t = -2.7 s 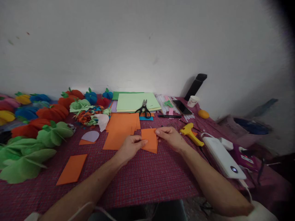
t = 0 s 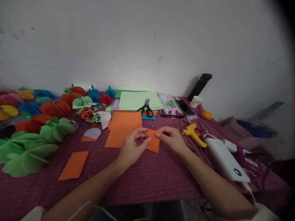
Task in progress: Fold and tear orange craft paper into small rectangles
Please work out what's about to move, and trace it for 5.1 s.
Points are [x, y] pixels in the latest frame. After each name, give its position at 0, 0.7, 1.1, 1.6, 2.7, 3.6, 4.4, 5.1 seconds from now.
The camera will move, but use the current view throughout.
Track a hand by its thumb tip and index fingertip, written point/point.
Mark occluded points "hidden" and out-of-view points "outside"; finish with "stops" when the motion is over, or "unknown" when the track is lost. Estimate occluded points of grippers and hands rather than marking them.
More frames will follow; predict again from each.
small orange paper sheet: [153, 136] [151, 138] [152, 138] [150, 140] [148, 141] [149, 140] [146, 136] [147, 136]
left hand: [149, 139]/[147, 131] [149, 138]/[151, 139] [149, 137]/[150, 141] [147, 136]/[147, 141] [147, 135]/[144, 142] [146, 135]/[144, 141] [143, 132]/[141, 137] [143, 131]/[142, 136]
right hand: [157, 134]/[156, 135] [154, 137]/[154, 139] [156, 136]/[156, 139] [154, 137]/[154, 139] [154, 138]/[157, 142] [153, 139]/[157, 144] [153, 144]/[156, 148] [152, 139]/[154, 144]

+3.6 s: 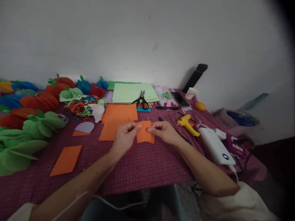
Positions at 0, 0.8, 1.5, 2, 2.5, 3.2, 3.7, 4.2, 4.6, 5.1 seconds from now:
small orange paper sheet: [144, 131] [141, 127] [142, 128] [140, 139] [142, 147] [136, 130] [145, 140] [147, 142] [153, 138] [149, 144]
left hand: [141, 127]/[140, 132] [138, 123]/[136, 128] [138, 123]/[137, 128] [139, 123]/[142, 126] [146, 137]/[144, 141] [137, 122]/[136, 127] [145, 132]/[144, 137] [145, 135]/[142, 139] [144, 133]/[141, 138] [148, 137]/[146, 141]
right hand: [148, 130]/[152, 135] [149, 135]/[151, 139] [147, 130]/[149, 135] [147, 140]/[150, 144] [148, 145]/[154, 147] [154, 128]/[153, 133] [147, 132]/[148, 134] [150, 134]/[151, 136] [155, 129]/[155, 132] [150, 136]/[150, 137]

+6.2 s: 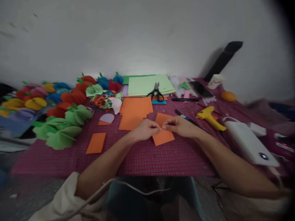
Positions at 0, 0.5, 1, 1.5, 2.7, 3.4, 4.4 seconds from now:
small orange paper sheet: [163, 136] [160, 134] [167, 129] [161, 138] [154, 121] [156, 124] [155, 126]
left hand: [159, 129]/[157, 135] [158, 128]/[157, 133] [155, 125]/[156, 130] [163, 130]/[152, 134] [152, 114]/[159, 119] [155, 116]/[162, 123] [154, 118]/[159, 121]
right hand: [163, 128]/[163, 131] [165, 124]/[163, 124] [171, 119]/[172, 122] [163, 127]/[163, 131] [165, 114]/[164, 121] [167, 116]/[163, 125] [165, 122]/[167, 129]

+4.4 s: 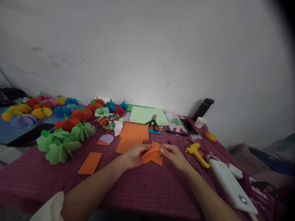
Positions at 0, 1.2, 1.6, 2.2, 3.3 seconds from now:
small orange paper sheet: [151, 153] [155, 162] [158, 157] [150, 158] [90, 164]
left hand: [151, 145]/[155, 148] [155, 153]/[153, 159] [153, 152]/[153, 157] [143, 155]/[143, 164] [73, 171]/[83, 163]
right hand: [160, 150]/[161, 157] [156, 151]/[156, 155] [159, 148]/[160, 151] [154, 150]/[152, 151] [97, 154]/[97, 155]

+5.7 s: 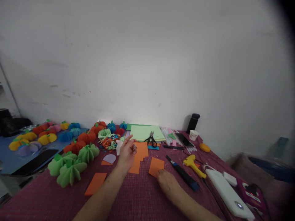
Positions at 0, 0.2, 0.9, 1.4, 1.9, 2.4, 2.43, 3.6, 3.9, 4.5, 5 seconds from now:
small orange paper sheet: [156, 168] [156, 167] [148, 150] [141, 151] [148, 157] [150, 158] [150, 158] [149, 156] [151, 153] stops
left hand: [134, 141]/[133, 136] [133, 143]/[131, 137] [136, 145]/[134, 139] [141, 148]/[144, 150] [148, 155]/[150, 157] [145, 155]/[148, 154] [145, 156]/[148, 154] [142, 155]/[146, 154] [143, 153]/[144, 145] [147, 154]/[149, 159] [148, 157]/[149, 161]
right hand: [162, 178]/[157, 180] [162, 175]/[159, 177] [160, 150]/[158, 151] [153, 163]/[148, 161] [153, 157]/[153, 160] [156, 154]/[154, 154] [156, 154]/[154, 154] [155, 154]/[152, 154] [156, 153]/[157, 158] [155, 154]/[156, 159] [154, 154]/[152, 154]

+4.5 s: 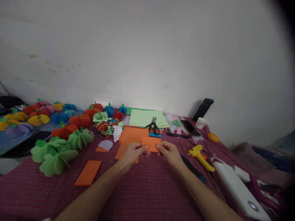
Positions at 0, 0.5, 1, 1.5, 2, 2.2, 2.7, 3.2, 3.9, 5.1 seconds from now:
small orange paper sheet: [151, 145] [152, 146] [153, 147] [150, 152] [149, 154] [149, 154] [149, 158] [148, 157] [151, 155] [148, 155]
left hand: [148, 146]/[150, 151] [149, 148]/[150, 153] [151, 151]/[153, 149] [149, 145]/[150, 150] [148, 147]/[149, 150] [148, 147]/[149, 150] [151, 150]/[151, 152] [150, 149]/[149, 152] [148, 147]/[147, 153] [147, 147]/[143, 155]
right hand: [157, 146]/[158, 150] [157, 146]/[154, 144] [157, 147]/[154, 148] [154, 151]/[153, 154] [153, 151]/[154, 156] [153, 150]/[152, 151] [153, 151]/[153, 154] [154, 148]/[153, 153] [157, 147]/[156, 150] [158, 147]/[156, 152]

